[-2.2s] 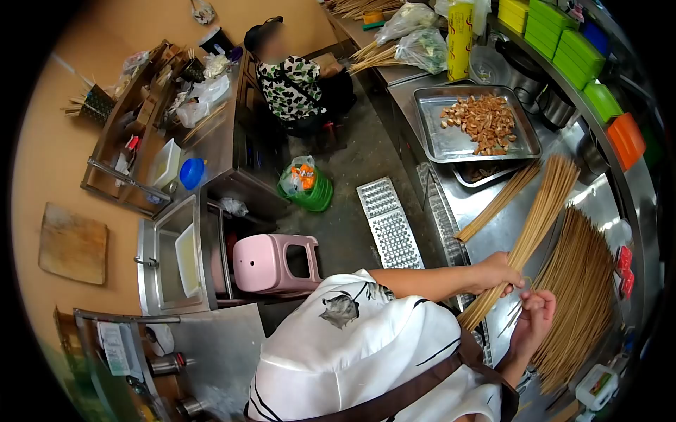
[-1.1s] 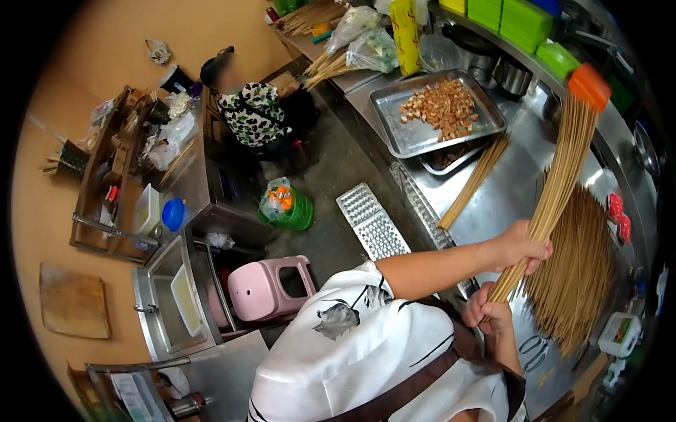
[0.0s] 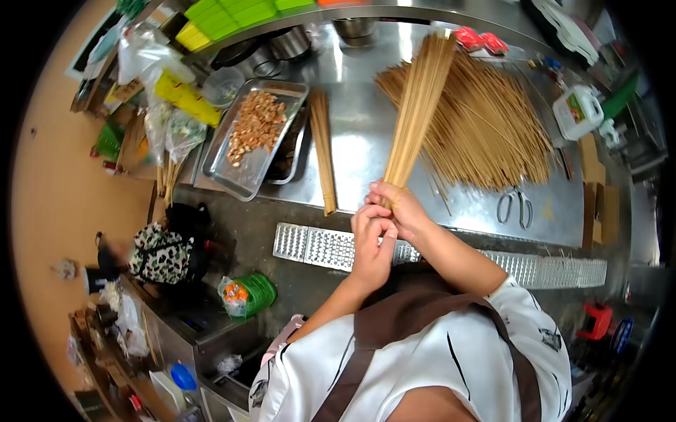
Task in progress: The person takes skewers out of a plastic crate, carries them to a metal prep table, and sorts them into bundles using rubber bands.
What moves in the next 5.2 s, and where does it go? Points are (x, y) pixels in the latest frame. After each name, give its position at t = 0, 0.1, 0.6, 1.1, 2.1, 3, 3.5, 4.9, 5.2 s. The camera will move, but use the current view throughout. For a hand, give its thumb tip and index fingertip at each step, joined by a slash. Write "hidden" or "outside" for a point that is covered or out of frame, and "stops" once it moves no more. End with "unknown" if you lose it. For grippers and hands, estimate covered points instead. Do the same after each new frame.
bundle of bamboo skewers: (414, 121) (416, 120) (421, 119) (368, 118) (289, 149) (397, 145) (500, 196) (436, 134) (401, 128)
yellow rubber band: hidden hidden (385, 224) (389, 227) hidden (449, 179) (619, 244) hidden hidden
yellow rubber band: hidden hidden hidden hidden hidden hidden hidden (461, 182) (442, 182)
left hand: (394, 231)/(391, 231) (388, 222)/(386, 215) (369, 236)/(376, 239) (387, 239)/(375, 223) (359, 197)/(354, 196) (420, 213)/(409, 189) (460, 259)/(469, 231) (460, 187)/(448, 169) (431, 183)/(417, 166)
right hand: (373, 185)/(373, 188) (371, 191)/(373, 193) (385, 186)/(389, 184) (404, 225)/(400, 218) (403, 188)/(393, 182) (441, 184)/(448, 174) (618, 256)/(624, 245) (470, 179)/(471, 179) (469, 179)/(466, 182)

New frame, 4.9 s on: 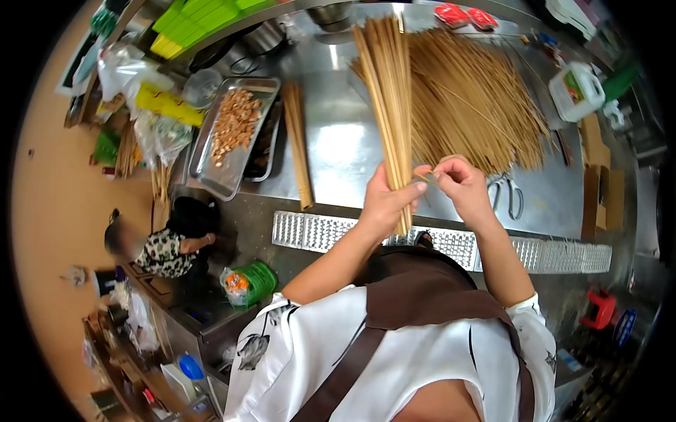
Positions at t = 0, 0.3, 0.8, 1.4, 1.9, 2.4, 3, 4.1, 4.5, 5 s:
bundle of bamboo skewers: (393, 127) (359, 121) (327, 119) (351, 93) (353, 103) (342, 141) (344, 139) (348, 145) (359, 149) (340, 139)
yellow rubber band: (425, 177) (401, 180) (381, 225) hidden hidden hidden (328, 210) (377, 220) (381, 204) hidden
left hand: (421, 184)/(409, 164) (390, 180)/(377, 161) (362, 183)/(361, 162) (392, 202)/(383, 167) (380, 161)/(375, 158) (351, 214)/(341, 205) (309, 230)/(310, 232) (366, 187)/(380, 187) (365, 206)/(372, 209) (364, 207)/(367, 211)
right hand: (435, 174)/(436, 173) (428, 177)/(425, 180) (387, 223)/(374, 214) (373, 236)/(366, 206) (361, 225)/(358, 221) (341, 198)/(337, 202) (349, 195)/(351, 199) (390, 243)/(395, 242) (397, 211)/(396, 210) (400, 197)/(404, 191)

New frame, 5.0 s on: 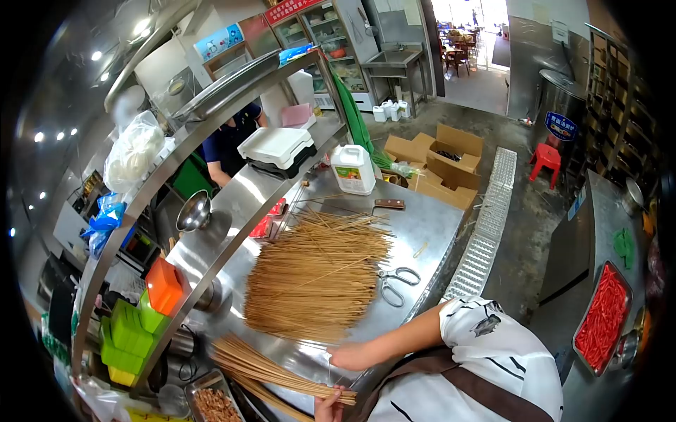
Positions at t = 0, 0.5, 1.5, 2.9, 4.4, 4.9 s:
bundle of bamboo skewers: (280, 375) (253, 383) (219, 353) (266, 384) stops
left hand: (335, 391)/(339, 391) (305, 363)/(303, 361) (297, 376)/(296, 379) (305, 372)/(291, 373) (279, 358)/(271, 355) (293, 368)/(280, 364)
right hand: (343, 366)/(341, 361) (325, 373)/(321, 367) (313, 364)/(312, 363) (314, 350)/(301, 321) (278, 357)/(272, 334) (270, 380)/(260, 368)

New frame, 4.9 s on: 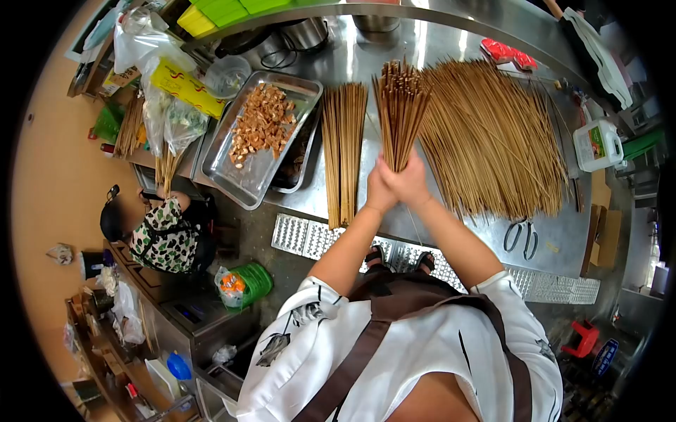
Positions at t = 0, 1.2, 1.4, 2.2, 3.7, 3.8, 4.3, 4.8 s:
bundle of bamboo skewers: (399, 127) (325, 148) (327, 154) (391, 193) (424, 162) (422, 158) (395, 170) (433, 139)
yellow rubber band: hidden hidden hidden hidden (451, 229) (449, 238) (429, 262) hidden
left hand: (405, 175)/(400, 157) (364, 204)/(359, 205) (365, 218)/(364, 213) (398, 240)/(400, 235) (446, 233)/(440, 225) (442, 231)/(438, 225) (428, 227)/(425, 220) (445, 248)/(440, 243)
right hand: (382, 163)/(389, 141) (372, 204)/(382, 202) (371, 199)/(378, 197) (505, 218)/(508, 211) (455, 239)/(455, 239) (466, 232)/(464, 230) (442, 262)/(435, 248) (414, 263)/(411, 253)

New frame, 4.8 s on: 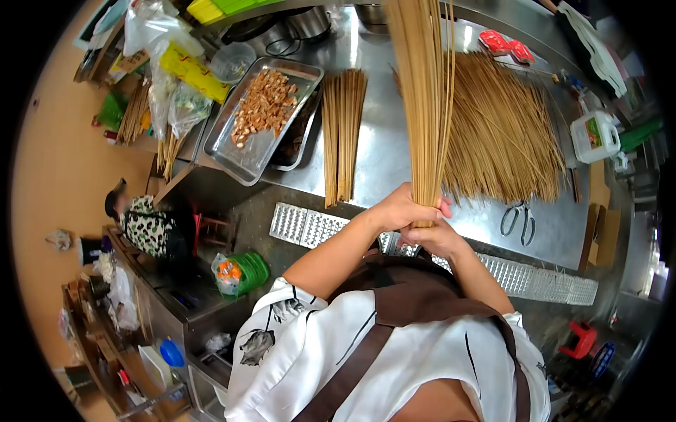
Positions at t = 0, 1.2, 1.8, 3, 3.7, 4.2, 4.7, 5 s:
bundle of bamboo skewers: (426, 111) (375, 157) (374, 158) (400, 155) (384, 119) (361, 148) (420, 154) (455, 129)
yellow rubber band: hidden hidden (363, 226) (432, 221) (418, 209) (446, 206) (443, 194) (441, 187)
left hand: (440, 217)/(435, 211) (379, 234)/(378, 230) (346, 232)/(349, 240) (416, 208)/(424, 208) (403, 227)/(407, 211) (416, 164)/(427, 183) (442, 235)/(435, 238) (430, 201)/(425, 188)
right hand: (409, 232)/(405, 224) (368, 214)/(363, 218) (373, 213)/(377, 217) (441, 249)/(443, 245) (424, 232)/(429, 210) (452, 204)/(450, 197) (449, 242)/(443, 240) (432, 202)/(426, 188)

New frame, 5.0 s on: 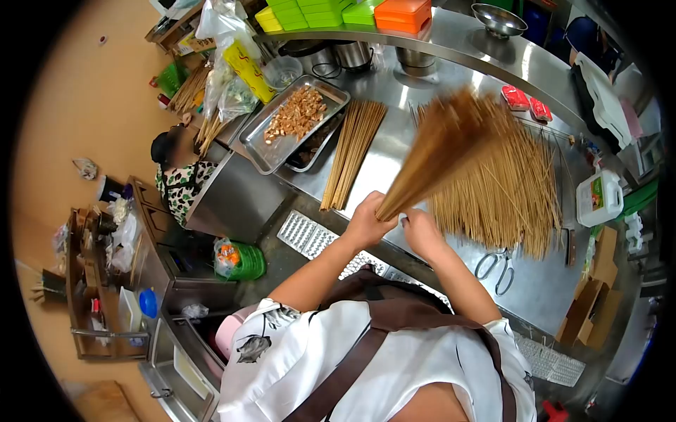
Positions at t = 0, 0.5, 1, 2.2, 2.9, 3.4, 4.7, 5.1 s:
bundle of bamboo skewers: (433, 158) (329, 139) (345, 137) (360, 136) (360, 154) (372, 148) stops
bundle of bamboo skewers: hidden hidden hidden hidden hidden hidden (398, 164) (395, 147)
yellow rubber band: (403, 201) (402, 189) (382, 171) (393, 176) hidden hidden hidden hidden
left hand: (396, 215)/(394, 203) (394, 167)/(389, 167) (373, 144)/(376, 151) (388, 148)/(389, 154) (361, 172)/(352, 162) (416, 186)/(416, 190) (408, 179)/(408, 179) (405, 169)/(405, 164)
right hand: (403, 221)/(402, 208) (401, 195)/(401, 194) (381, 187)/(392, 175) (384, 193)/(385, 187) (404, 177)/(418, 162) (429, 181)/(438, 178) (432, 176)/(439, 173) (446, 171)/(444, 175)

